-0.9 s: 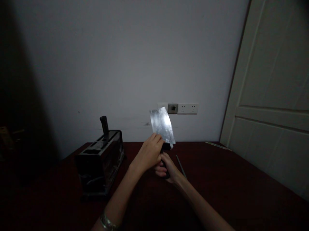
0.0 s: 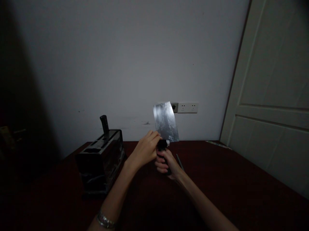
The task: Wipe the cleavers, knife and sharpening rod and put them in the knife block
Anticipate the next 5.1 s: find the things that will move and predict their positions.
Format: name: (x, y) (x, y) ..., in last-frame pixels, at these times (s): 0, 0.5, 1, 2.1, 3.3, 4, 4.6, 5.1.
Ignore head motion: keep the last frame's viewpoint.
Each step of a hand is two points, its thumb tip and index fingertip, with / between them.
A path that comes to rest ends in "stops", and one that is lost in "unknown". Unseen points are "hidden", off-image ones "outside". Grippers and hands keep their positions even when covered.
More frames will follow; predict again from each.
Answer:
steel cleaver with black handle: (166, 127) (166, 127) (169, 126) (167, 132) (168, 131) (166, 131) (171, 133) (172, 135)
black and white wiping cloth: (163, 144) (163, 145) (156, 142) (153, 136) (148, 139) (153, 176) (153, 180) (153, 180)
left hand: (158, 145)/(163, 144) (159, 145)/(164, 144) (152, 142)/(158, 143) (150, 138)/(157, 135) (147, 140)/(152, 138) (154, 171)/(153, 170) (152, 139)/(150, 148) (174, 152)/(166, 153)
right hand: (157, 152)/(160, 154) (157, 152)/(161, 155) (160, 148)/(164, 152) (165, 144)/(163, 145) (163, 151)/(167, 148) (161, 151)/(165, 149) (166, 141)/(166, 146) (167, 139)/(165, 144)

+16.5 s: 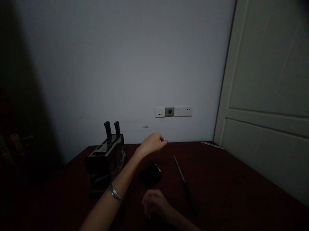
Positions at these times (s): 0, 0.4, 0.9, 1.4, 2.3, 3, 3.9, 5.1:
sharpening rod with black handle: (183, 180) (183, 180) (183, 180) (183, 180) (183, 180) (183, 178) (184, 179) (174, 155)
left hand: (166, 141)/(163, 148) (150, 156)/(149, 163) (143, 157)/(144, 162) stops
right hand: (146, 197)/(143, 203) (145, 201)/(143, 206) (144, 203)/(143, 208) (144, 207)/(142, 211) (163, 184)/(162, 185) (185, 181)/(189, 180) (186, 187)/(187, 183) (176, 157)/(174, 165)

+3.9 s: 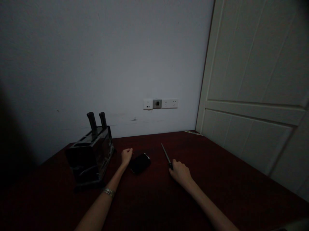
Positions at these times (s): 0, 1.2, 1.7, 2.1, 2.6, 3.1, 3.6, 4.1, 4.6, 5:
black and white wiping cloth: (140, 164) (140, 164) (140, 164) (140, 164) (140, 164) (144, 161) (143, 156) (143, 135) (148, 133) (150, 133)
sharpening rod with black handle: (170, 163) (161, 142) (159, 147) (158, 148) (158, 148) (159, 147) (159, 148) (157, 151) stops
left hand: (132, 149)/(133, 154) (132, 149)/(133, 154) (133, 150)/(134, 155) (134, 150)/(134, 155) (133, 147)/(134, 153) (145, 157)/(143, 157) (143, 158)/(146, 155) (142, 130)/(144, 132) (153, 132)/(151, 133) (152, 132)/(152, 136)
right hand: (172, 169)/(173, 165) (162, 142)/(161, 150) (160, 148)/(160, 157) (159, 149)/(160, 158) (159, 150)/(160, 158) (161, 149)/(160, 157) (160, 149)/(160, 158) (158, 151)/(158, 161) stops

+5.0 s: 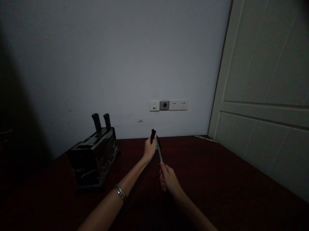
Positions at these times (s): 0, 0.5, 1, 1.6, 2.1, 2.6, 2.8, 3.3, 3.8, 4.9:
black and white wiping cloth: (154, 137) (158, 143) (162, 155) (165, 159) (145, 139) (155, 139) (158, 142) (166, 156) (161, 155) (144, 147)
left hand: (157, 136)/(157, 140) (157, 149)/(161, 140) (158, 160)/(164, 151) (164, 163)/(169, 156) (147, 136)/(148, 141) (157, 139)/(158, 141) (160, 143)/(161, 139) (164, 160)/(167, 152) (157, 153)/(161, 152) (143, 144)/(144, 143)

